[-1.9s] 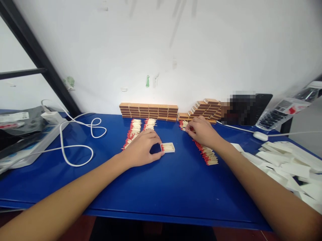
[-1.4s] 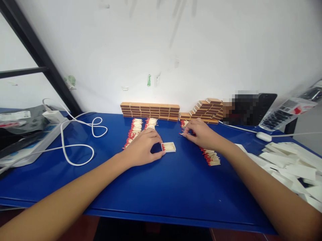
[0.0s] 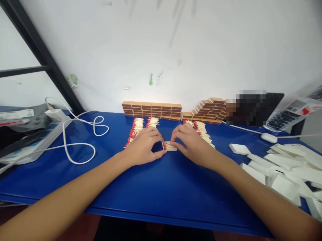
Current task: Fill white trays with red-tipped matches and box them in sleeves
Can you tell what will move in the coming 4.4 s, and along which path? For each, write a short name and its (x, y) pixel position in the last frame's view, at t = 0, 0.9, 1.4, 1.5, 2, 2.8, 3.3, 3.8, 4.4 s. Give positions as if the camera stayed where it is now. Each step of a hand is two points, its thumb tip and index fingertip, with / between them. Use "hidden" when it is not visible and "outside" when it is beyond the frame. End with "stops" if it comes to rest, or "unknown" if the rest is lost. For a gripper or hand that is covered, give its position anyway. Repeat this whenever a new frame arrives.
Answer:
white tray filled with matches: (170, 146) (169, 146) (169, 146) (169, 146) (168, 143) (165, 135) (166, 137) (165, 139) hidden
orange matchbox sleeve: hidden hidden (217, 100) (218, 100) (215, 94) (180, 137) (177, 137) (173, 138) (169, 147)
left hand: (167, 151)/(164, 146) (167, 152)/(169, 145) (167, 152)/(166, 144) (167, 152)/(166, 145) (165, 148)/(163, 142) (163, 140)/(160, 134) (163, 142)/(163, 135) (165, 146)/(164, 135) (169, 161)/(164, 143)
right hand: (172, 141)/(173, 144) (204, 112)/(205, 114) (214, 108)/(217, 100) (216, 107)/(217, 102) (214, 99)/(214, 99) (178, 144)/(178, 137) (178, 142)/(176, 134) (174, 144)/(171, 135) (171, 151)/(165, 141)

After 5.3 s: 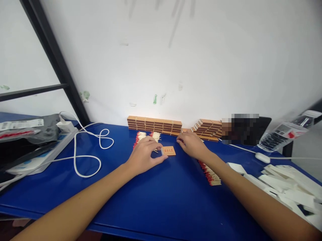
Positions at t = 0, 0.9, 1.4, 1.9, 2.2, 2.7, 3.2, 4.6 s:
orange matchbox sleeve: (169, 151) (161, 139) (129, 115) (133, 115) stops
left hand: (166, 156)/(163, 150) (158, 143)/(154, 139) (129, 116)/(125, 115) (133, 115)/(129, 113) (160, 143)/(159, 141) (164, 151)/(163, 149) (166, 154)/(164, 152) (166, 155)/(163, 153)
right hand: (178, 140)/(178, 142) (178, 136)/(175, 138) (181, 141)/(179, 144) (192, 134)/(191, 138) (200, 133)/(199, 136) (193, 133)/(191, 135) (192, 137)/(190, 137) (219, 151)/(227, 148)

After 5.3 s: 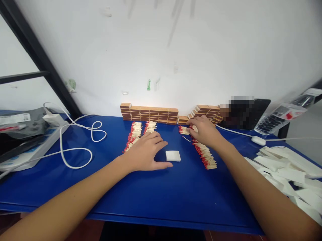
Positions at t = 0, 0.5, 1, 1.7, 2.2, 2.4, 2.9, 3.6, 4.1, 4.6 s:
white matchbox tray: (173, 156) (173, 156) (173, 155) (168, 150) (167, 149) (167, 148) (168, 148) (168, 149) (166, 147) (164, 147)
small bunch of red-tipped matches: (184, 130) (182, 134) (182, 134) (182, 136) (181, 136) (181, 136) (181, 135) (180, 136) (181, 136) (182, 135)
red-tipped match: hidden hidden hidden hidden hidden hidden hidden hidden (172, 140) (167, 148)
left hand: (172, 166)/(169, 144) (174, 168)/(171, 148) (173, 164)/(170, 153) (166, 155)/(164, 149) (165, 154)/(163, 149) (165, 154)/(163, 149) (165, 154)/(163, 148) (165, 153)/(163, 148) (164, 152)/(163, 146) (163, 151)/(162, 146)
right hand: (187, 127)/(187, 126) (179, 135)/(182, 133) (183, 132)/(185, 135) (184, 133)/(186, 137) (184, 136)/(184, 139) (183, 135)/(184, 138) (181, 139)/(184, 142) (182, 139)/(185, 142) (172, 141)/(175, 144) (168, 149)/(169, 152)

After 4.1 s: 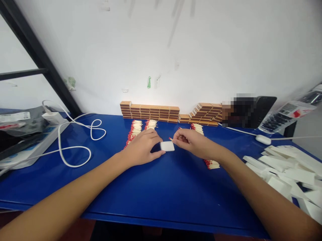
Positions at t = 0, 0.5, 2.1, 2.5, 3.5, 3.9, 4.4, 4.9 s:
red-tipped match: (173, 139) (167, 147) (168, 150) (168, 150) hidden hidden hidden hidden
red-tipped match: hidden hidden (185, 147) (184, 146) (169, 146) (169, 150) hidden hidden
right hand: (172, 140)/(175, 143) (169, 148)/(170, 151) (194, 147)/(196, 149) (188, 149)/(192, 150) (173, 146)/(176, 149) (174, 146)/(175, 150) (184, 144)/(190, 145) (184, 145)/(190, 147)

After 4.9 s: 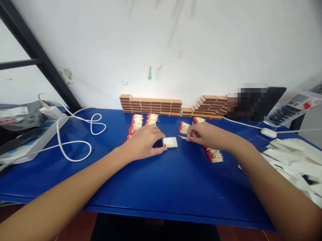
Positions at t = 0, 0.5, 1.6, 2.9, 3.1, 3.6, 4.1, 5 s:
red-tipped match: (183, 137) (183, 138) (184, 138) (173, 145) (172, 146) (172, 144) (171, 144) hidden
right hand: (186, 139)/(192, 142) (187, 140)/(191, 143) (187, 143)/(194, 146) (180, 146)/(183, 148) (178, 148)/(184, 149) (181, 146)/(184, 149) (179, 144)/(179, 148) (171, 153)/(174, 155)

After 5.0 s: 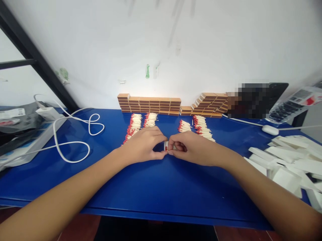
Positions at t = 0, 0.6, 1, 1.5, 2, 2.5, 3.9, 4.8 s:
white matchbox tray: (168, 147) (171, 146) (170, 143) (170, 144) (170, 143) (169, 143) (170, 145) (170, 138)
red-tipped match: hidden hidden (182, 136) (185, 133) (184, 134) (169, 140) hidden hidden
left hand: (166, 150)/(166, 146) (166, 150)/(166, 145) (166, 149)/(165, 144) (166, 149)/(166, 144) (165, 148)/(164, 143) (165, 147)/(163, 143) (167, 148)/(166, 142) (168, 145)/(164, 139)
right hand: (171, 152)/(174, 155) (177, 142)/(176, 146) (186, 135)/(190, 137) (188, 133)/(188, 134) (187, 132)/(191, 137) (174, 139)/(174, 142) (175, 144)/(175, 149) (187, 132)/(189, 134)

